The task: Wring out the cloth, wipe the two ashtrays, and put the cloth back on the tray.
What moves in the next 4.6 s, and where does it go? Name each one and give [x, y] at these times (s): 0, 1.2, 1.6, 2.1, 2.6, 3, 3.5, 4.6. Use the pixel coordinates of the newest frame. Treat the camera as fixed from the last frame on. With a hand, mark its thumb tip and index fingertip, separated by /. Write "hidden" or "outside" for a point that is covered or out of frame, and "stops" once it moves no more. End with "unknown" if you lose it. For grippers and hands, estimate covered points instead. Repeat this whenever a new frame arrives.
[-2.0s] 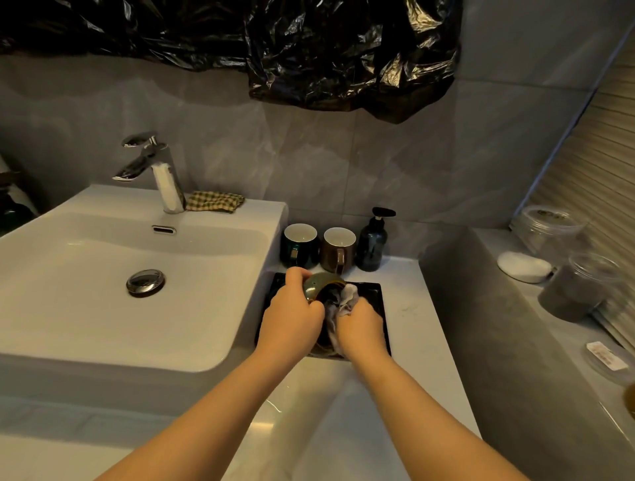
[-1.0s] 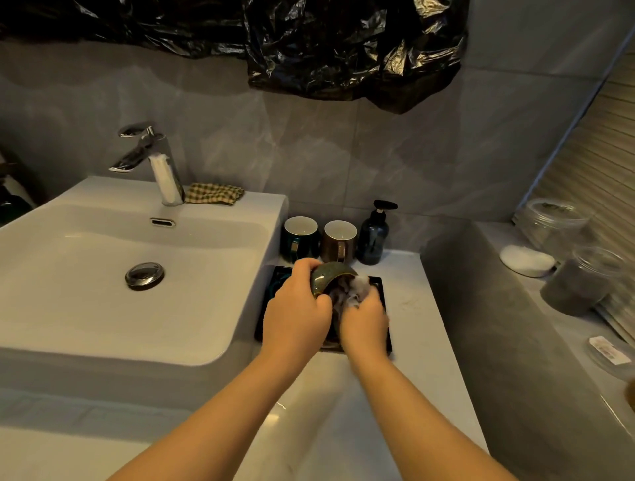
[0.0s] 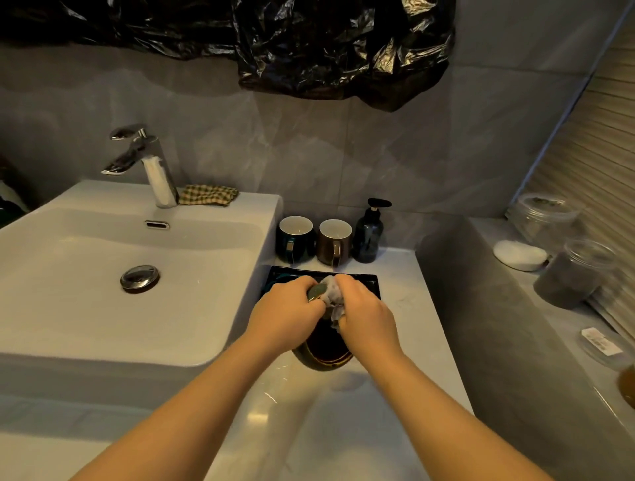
green and brown ceramic ashtray: [323, 337] [343, 298] [338, 283] [331, 312] [318, 349] [306, 343] [313, 272] [292, 273]
grey dotted cloth: [333, 297] [356, 321] [358, 294] [348, 305] [311, 289] [300, 303] [331, 300] [312, 270]
left hand: [319, 297]/[320, 297] [327, 297]/[318, 265] [338, 303]/[321, 262] [352, 360]/[324, 344] [319, 282]/[335, 298] [312, 279]/[323, 291] [286, 236]/[312, 243] [279, 267]/[322, 269]
right hand: [333, 302]/[328, 285] [320, 318]/[318, 311] [344, 293]/[335, 299] [346, 298]/[348, 306] [320, 264]/[302, 261] [308, 271]/[295, 263] [336, 276]/[339, 254] [305, 300]/[299, 262]

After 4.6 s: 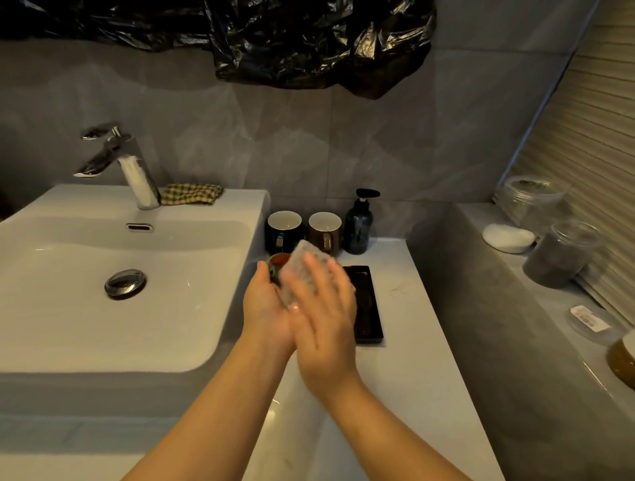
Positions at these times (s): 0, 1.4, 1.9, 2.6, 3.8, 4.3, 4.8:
green and brown ceramic ashtray: [282, 270] [321, 300] [296, 294] [296, 294] [295, 302] [296, 298] [322, 312]
grey dotted cloth: [302, 266] [346, 310] [307, 294] [297, 281] [302, 308] [349, 336] [353, 368]
left hand: [267, 264]/[312, 264] [298, 265]/[321, 283] [288, 262]/[324, 276] [287, 253]/[319, 275] [290, 267]/[320, 281] [271, 267]/[308, 274] [303, 295]/[301, 282]
right hand: [295, 297]/[287, 258] [343, 248]/[327, 267] [288, 292]/[290, 284] [294, 297]/[277, 310] [295, 313]/[278, 306] [347, 274]/[350, 301] [345, 298]/[345, 287]

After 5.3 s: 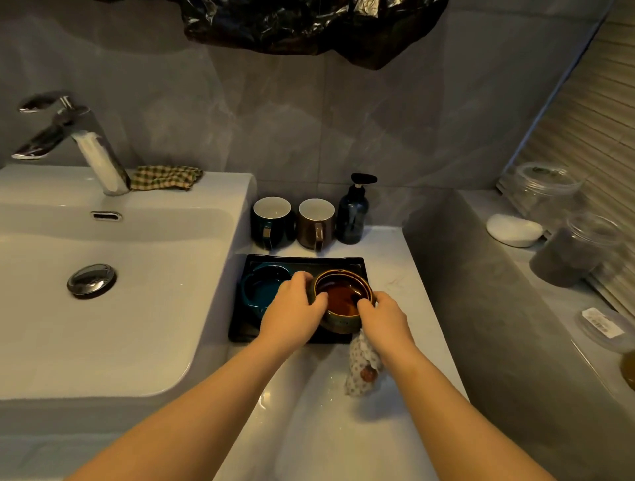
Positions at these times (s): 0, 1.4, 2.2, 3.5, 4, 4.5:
grey dotted cloth: [362, 365] [363, 364] [358, 377] [315, 368] [323, 384] [309, 380]
left hand: [327, 288]/[314, 274] [287, 341]/[289, 330] [291, 329]/[303, 321] [257, 336]/[271, 317] [313, 357]/[304, 352] [289, 379]/[296, 374]
right hand: [360, 297]/[355, 296] [352, 309]/[360, 292] [334, 328]/[337, 323] [329, 355]/[333, 326] [336, 373]/[352, 353] [323, 378]/[309, 359]

